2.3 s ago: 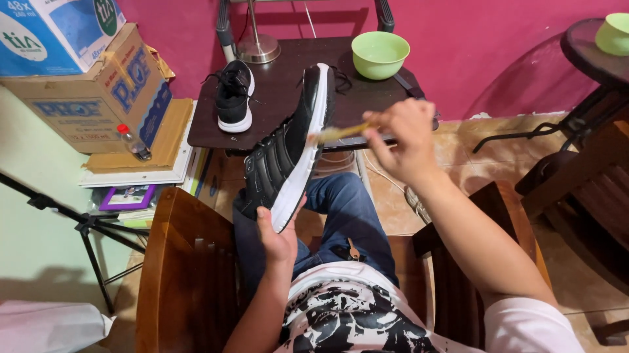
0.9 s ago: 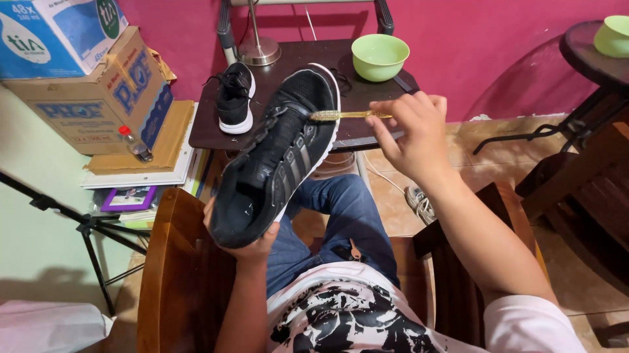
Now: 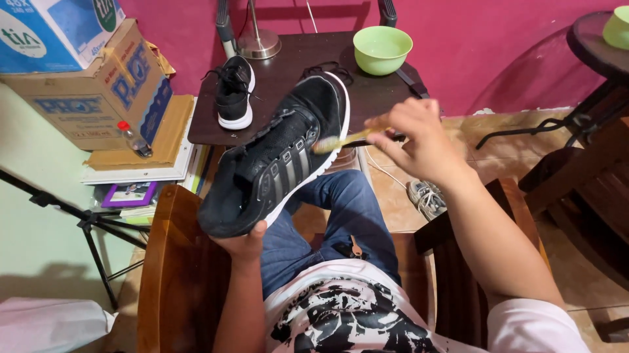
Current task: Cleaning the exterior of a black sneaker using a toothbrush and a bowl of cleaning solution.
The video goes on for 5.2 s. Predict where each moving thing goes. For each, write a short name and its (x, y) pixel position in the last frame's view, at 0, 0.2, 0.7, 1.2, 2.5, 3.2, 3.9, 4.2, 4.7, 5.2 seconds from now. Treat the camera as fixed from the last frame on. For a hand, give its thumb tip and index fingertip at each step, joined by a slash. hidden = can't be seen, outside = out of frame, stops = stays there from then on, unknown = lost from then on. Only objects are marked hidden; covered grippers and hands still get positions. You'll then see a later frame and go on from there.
black sneaker without laces: (280, 157) (278, 160) (272, 162) (282, 159) (271, 149) (277, 154) (288, 163) (288, 161) (294, 164) (287, 159)
yellow toothbrush: (356, 136) (365, 116) (371, 109) (350, 129) (330, 149) (350, 119) (341, 142) (351, 128) (359, 118) (353, 129)
left hand: (273, 219)/(216, 193) (265, 213)/(215, 187) (245, 209)/(222, 183) (241, 203)/(262, 181) (257, 208)/(225, 192) (278, 226)/(233, 189) (255, 225)/(240, 203) (258, 223)/(244, 202) (262, 223)/(247, 199) (286, 217)/(233, 194)
right hand: (370, 131)/(377, 124) (376, 124)/(380, 115) (379, 119)/(379, 111) (361, 128)/(361, 120) (352, 140)/(356, 130) (356, 133)/(362, 128) (349, 145)/(350, 138) (359, 137)/(362, 132) (367, 129)/(371, 121) (366, 133)/(368, 127)

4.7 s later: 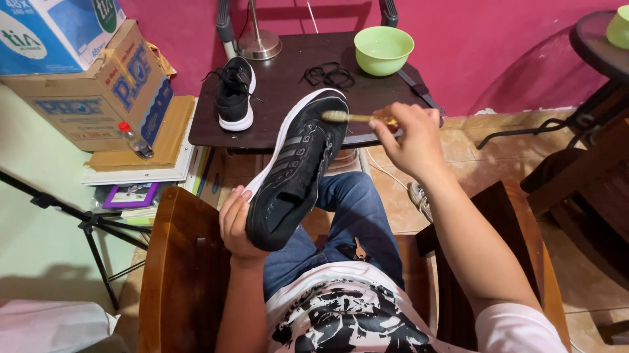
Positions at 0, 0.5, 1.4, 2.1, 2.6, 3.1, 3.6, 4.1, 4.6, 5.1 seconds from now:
black sneaker without laces: (296, 167) (289, 161) (281, 152) (286, 153) (268, 144) (278, 153) (290, 152) stops
yellow toothbrush: (362, 119) (355, 130) (342, 143) (364, 123) (340, 145) (353, 126) (364, 102) (349, 132) (341, 145) (366, 84)
left hand: (263, 226)/(248, 202) (288, 219)/(234, 196) (269, 207)/(234, 192) (280, 211)/(234, 192) (261, 206)/(219, 192) (252, 200)/(232, 185) (250, 203)/(269, 182) (245, 204)/(284, 186) stops
right hand: (369, 130)/(374, 121) (368, 134)/(371, 128) (359, 141)/(358, 134) (376, 135)/(376, 126) (359, 142)/(359, 133) (371, 126)/(369, 116) (375, 113)/(372, 102) (362, 131)/(359, 117) (361, 135)/(360, 122) (377, 101)/(374, 91)

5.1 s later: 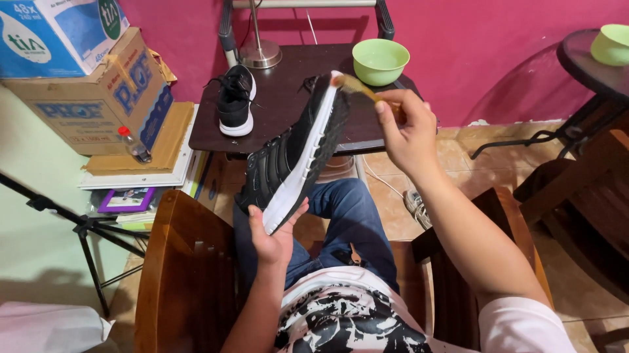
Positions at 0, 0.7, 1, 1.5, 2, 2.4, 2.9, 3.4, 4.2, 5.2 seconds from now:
black sneaker without laces: (293, 157) (295, 157) (287, 159) (274, 153) (279, 157) (277, 159) (287, 163) (294, 168) (286, 160) (275, 158)
yellow toothbrush: (368, 92) (374, 89) (366, 103) (353, 141) (342, 142) (350, 125) (352, 137) (358, 139) (354, 151) (363, 129)
left hand: (248, 204)/(287, 188) (251, 208)/(280, 190) (248, 208)/(246, 185) (256, 211)/(220, 190) (278, 218)/(219, 197) (283, 227)/(216, 202) (267, 226)/(232, 209) (257, 232)/(242, 210) (287, 224)/(226, 200) (263, 207)/(229, 189)
right hand: (378, 108)/(375, 98) (382, 109)/(379, 100) (379, 117)/(379, 107) (370, 140)/(373, 130) (363, 134)/(372, 137) (366, 132)/(369, 123) (366, 138)/(369, 129) (377, 138)/(382, 131) (369, 147)/(372, 141) (369, 140)/(372, 134)

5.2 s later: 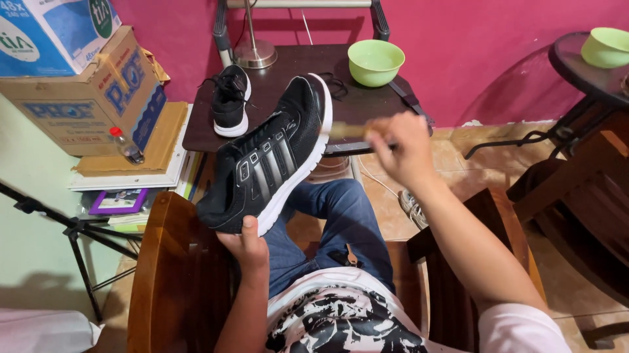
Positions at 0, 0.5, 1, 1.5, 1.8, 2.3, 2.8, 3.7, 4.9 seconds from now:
black sneaker without laces: (270, 160) (283, 162) (298, 163) (299, 162) (293, 164) (281, 161) (275, 156) (278, 164) (272, 132)
yellow toothbrush: (359, 130) (351, 145) (349, 134) (364, 98) (357, 115) (338, 150) (336, 148) (359, 110) (379, 51)
left hand: (258, 210)/(223, 191) (250, 207)/(245, 189) (258, 205)/(292, 191) (256, 204)/(292, 191) (262, 205)/(281, 193) (268, 205)/(248, 193) (275, 212)/(224, 198) (277, 210)/(232, 198) (271, 171)/(233, 165)
right hand: (365, 142)/(367, 136) (362, 142)/(360, 133) (362, 130)/(360, 122) (371, 115)/(369, 108) (362, 129)/(363, 120) (350, 147)/(351, 139) (349, 144)/(351, 136) (369, 134)/(364, 124) (389, 68)/(394, 65)

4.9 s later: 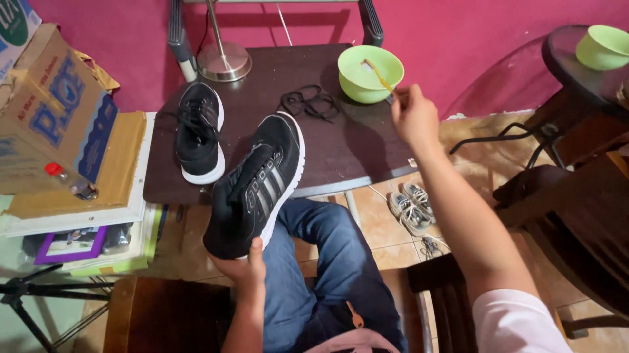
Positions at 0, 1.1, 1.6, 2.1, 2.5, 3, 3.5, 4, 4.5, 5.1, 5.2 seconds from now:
black sneaker without laces: (258, 184) (263, 175) (261, 178) (258, 186) (242, 219) (283, 239) (327, 261) (334, 273) (332, 270) (317, 263) (310, 258)
yellow toothbrush: (381, 79) (390, 73) (384, 89) (384, 94) (393, 110) (402, 213) (429, 280) (408, 279) (412, 273) (376, 262) (360, 273)
left hand: (260, 237)/(211, 230) (261, 226)/(224, 212) (261, 231)/(225, 217) (254, 246)/(219, 230) (229, 279)/(232, 253) (268, 298)/(249, 279) (323, 339)/(244, 316) outside/(259, 318) (333, 346)/(262, 317) (321, 324)/(258, 303) (315, 321)/(253, 300)
right hand: (394, 101)/(399, 95) (400, 101)/(399, 93) (399, 111)/(399, 101) (397, 120)/(396, 107) (394, 139)/(394, 126) (419, 248)/(400, 239) (460, 302)/(456, 286) (447, 303)/(436, 298) (452, 303)/(437, 294) (403, 279)/(390, 267) (392, 284)/(377, 271)

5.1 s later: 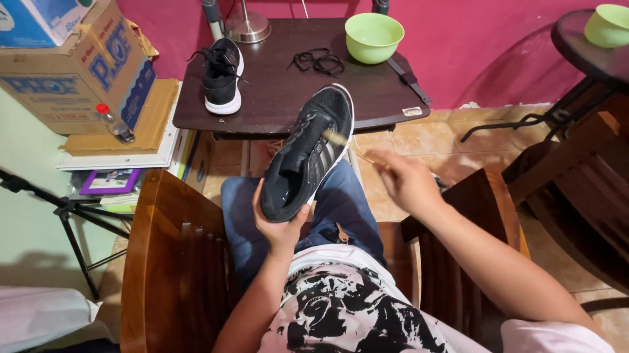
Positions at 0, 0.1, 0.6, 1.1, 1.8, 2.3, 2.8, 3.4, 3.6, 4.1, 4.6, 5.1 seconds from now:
black sneaker without laces: (309, 154) (303, 152) (295, 150) (303, 154) (308, 152) (313, 156) (314, 155) (313, 154) (312, 152) (306, 150) (312, 150) (315, 153)
yellow toothbrush: (356, 151) (342, 160) (339, 162) (345, 157) (360, 147) (370, 147) (372, 150) (363, 171) (363, 171) (357, 167) (368, 149) (358, 168)
left hand: (308, 204)/(259, 182) (304, 203)/(256, 182) (296, 204)/(246, 182) (300, 207)/(254, 182) (303, 203)/(259, 176) (301, 198)/(263, 171) (299, 193)/(269, 172) (294, 190)/(264, 171) (293, 190)/(262, 170) (287, 186)/(265, 170) (302, 198)/(264, 172) (301, 197)/(267, 173)
right hand: (377, 167)/(367, 153) (368, 172)/(355, 158) (367, 170)/(358, 165) (363, 178)/(354, 164) (384, 169)/(372, 157) (397, 165)/(383, 153) (397, 170)/(384, 156) (388, 175)/(375, 164) (389, 175)/(376, 166) (387, 173)/(375, 165) (392, 167)/(380, 154) (390, 174)/(374, 165)

